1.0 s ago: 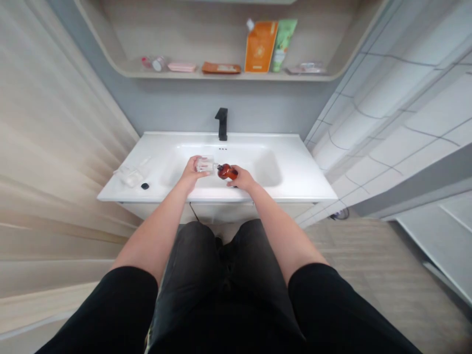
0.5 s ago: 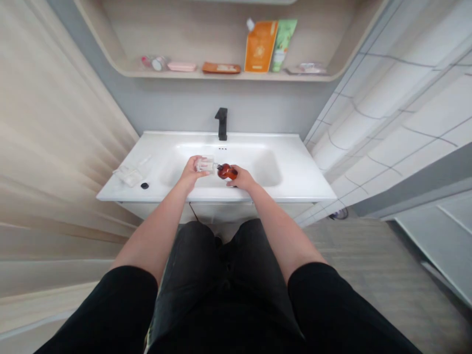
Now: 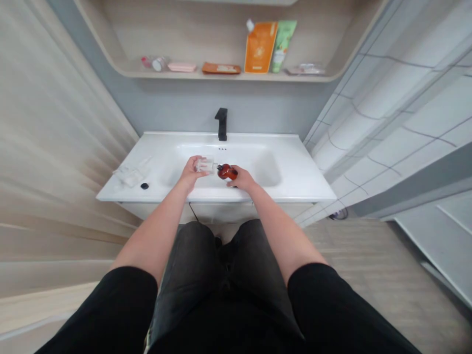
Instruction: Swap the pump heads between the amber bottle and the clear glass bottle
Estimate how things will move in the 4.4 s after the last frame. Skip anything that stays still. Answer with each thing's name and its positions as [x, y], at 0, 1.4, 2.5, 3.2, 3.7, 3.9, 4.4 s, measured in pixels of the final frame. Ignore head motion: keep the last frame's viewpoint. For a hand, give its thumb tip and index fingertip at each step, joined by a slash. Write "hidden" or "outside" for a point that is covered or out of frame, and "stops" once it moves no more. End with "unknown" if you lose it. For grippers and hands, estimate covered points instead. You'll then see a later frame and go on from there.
clear glass bottle: [206, 166] [206, 165] [206, 160] [211, 154] [219, 147] stops
left hand: [209, 174]/[201, 159] [210, 174]/[202, 157] [210, 169]/[205, 148] [215, 163]/[211, 140] [221, 159]/[218, 134] [222, 158]/[221, 135] [224, 158]/[222, 133]

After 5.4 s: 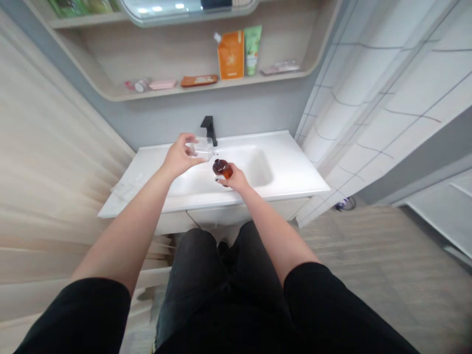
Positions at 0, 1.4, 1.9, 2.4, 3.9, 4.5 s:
amber bottle: [223, 170] [290, 164] [296, 162] stops
clear glass bottle: [201, 148] [194, 170] [196, 171] [196, 173] [208, 178] [226, 223]
white pump head: hidden hidden hidden hidden [87, 204] [181, 226]
left hand: [207, 161]/[197, 140] [198, 177]/[194, 170] [200, 178]/[195, 169] [201, 179]/[197, 172] [101, 200]/[93, 211] [182, 235]/[182, 230]
right hand: [217, 181]/[223, 166] [279, 165]/[293, 155] [283, 167]/[300, 153] [226, 188]/[225, 176] [202, 187]/[211, 177] [224, 238]/[226, 210]

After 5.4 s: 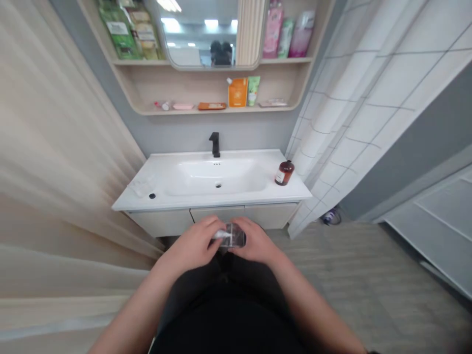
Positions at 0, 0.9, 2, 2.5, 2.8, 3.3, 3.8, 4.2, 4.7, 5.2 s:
clear glass bottle: [235, 235] [231, 231] [150, 166] [151, 169] stops
white pump head: [221, 234] [217, 223] [147, 156] hidden hidden hidden [146, 161] stops
white pump head: hidden hidden hidden hidden hidden hidden hidden [194, 184] [199, 203] [141, 194]
left hand: [220, 238]/[230, 229] [214, 228]/[220, 222] [155, 160]/[148, 156] [151, 161]/[147, 159] [151, 162]/[150, 160] [155, 164]/[154, 160] [168, 175]/[167, 175] [194, 177]/[189, 172] [199, 204]/[200, 204] [143, 191]/[145, 193]
right hand: [231, 248]/[227, 225] [227, 243]/[224, 221] [226, 188]/[227, 186] [232, 186]/[231, 185] [231, 187]/[231, 185] [231, 187]/[231, 186] [232, 186]/[231, 186] [218, 190]/[217, 185] [195, 210]/[199, 200] [203, 219]/[203, 208]

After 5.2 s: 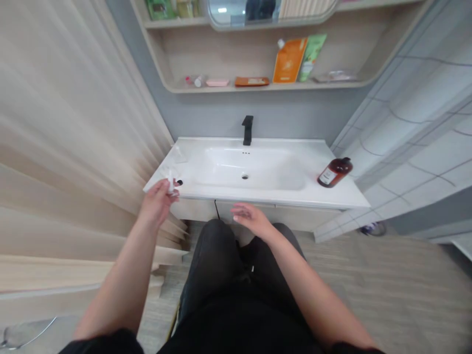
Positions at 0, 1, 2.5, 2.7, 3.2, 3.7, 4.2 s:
clear glass bottle: [164, 174] [164, 174] [242, 234] [251, 231] [255, 238] stops
white pump head: [170, 184] [154, 151] [238, 235] [248, 235] [255, 251] [249, 248] [246, 239]
left hand: [173, 181]/[174, 183] [160, 157]/[156, 152] [245, 244]/[251, 225] [250, 239]/[256, 235] [255, 253]/[267, 237] [247, 249]/[254, 246] [248, 246]/[250, 231]
right hand: [233, 218]/[232, 205] [258, 188]/[258, 182] [236, 256]/[235, 220] [248, 253]/[249, 220] [253, 264]/[252, 230] stops

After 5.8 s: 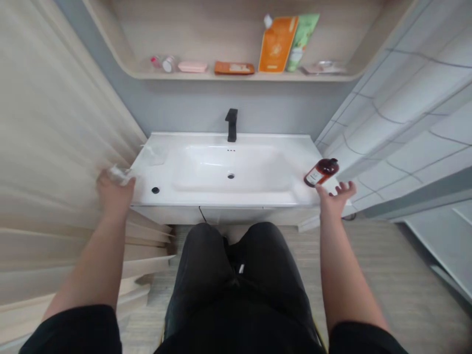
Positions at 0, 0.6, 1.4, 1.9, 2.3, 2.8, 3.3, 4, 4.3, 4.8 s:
amber bottle: [322, 173] [319, 174] [252, 255] [251, 268] [252, 271] [250, 275] [244, 270] [196, 218] [144, 188] [145, 180]
black bottle cap: [155, 190] [153, 191] [250, 252] [254, 276] [257, 291] [248, 261] [246, 285] [176, 210] [132, 180] [132, 168]
left hand: [134, 180]/[109, 171] [158, 191]/[156, 186] [263, 251]/[251, 237] [265, 273]/[254, 268] [259, 292]/[259, 273] [242, 280]/[249, 255] [250, 298]/[245, 260] [199, 217]/[186, 196] [153, 183]/[138, 171] [111, 161]/[98, 154]
right hand: [314, 184]/[346, 181] [305, 174]/[324, 175] [238, 270]/[244, 236] [234, 285]/[243, 249] [237, 291]/[244, 253] [237, 303]/[241, 257] [236, 299]/[237, 253] [243, 229]/[246, 206] [275, 202]/[275, 198] [289, 217]/[288, 212]

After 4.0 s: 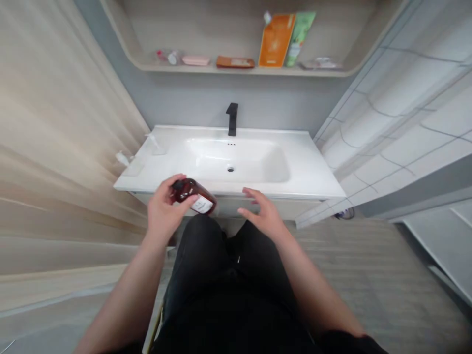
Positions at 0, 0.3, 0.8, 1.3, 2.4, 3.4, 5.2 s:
amber bottle: [195, 197] [148, 171] [148, 164] stops
clear glass bottle: [133, 167] [133, 167] [133, 167] [122, 165] [255, 249] [254, 241] [263, 204]
white pump head: [122, 158] [122, 158] [122, 158] [108, 159] [252, 236] [244, 230] [130, 174]
black bottle cap: [177, 187] [137, 162] [137, 151] stops
left hand: [198, 196]/[187, 177] [156, 167]/[143, 154] [118, 145]/[106, 138] [124, 163]/[106, 149] [263, 263]/[249, 212] [253, 243]/[246, 211] [141, 173]/[133, 175]
right hand: [239, 210]/[243, 190] [271, 189]/[272, 186] [284, 204]/[284, 200] [281, 206]/[280, 200] [242, 272]/[249, 221] [241, 263]/[247, 218] [257, 212]/[266, 192]

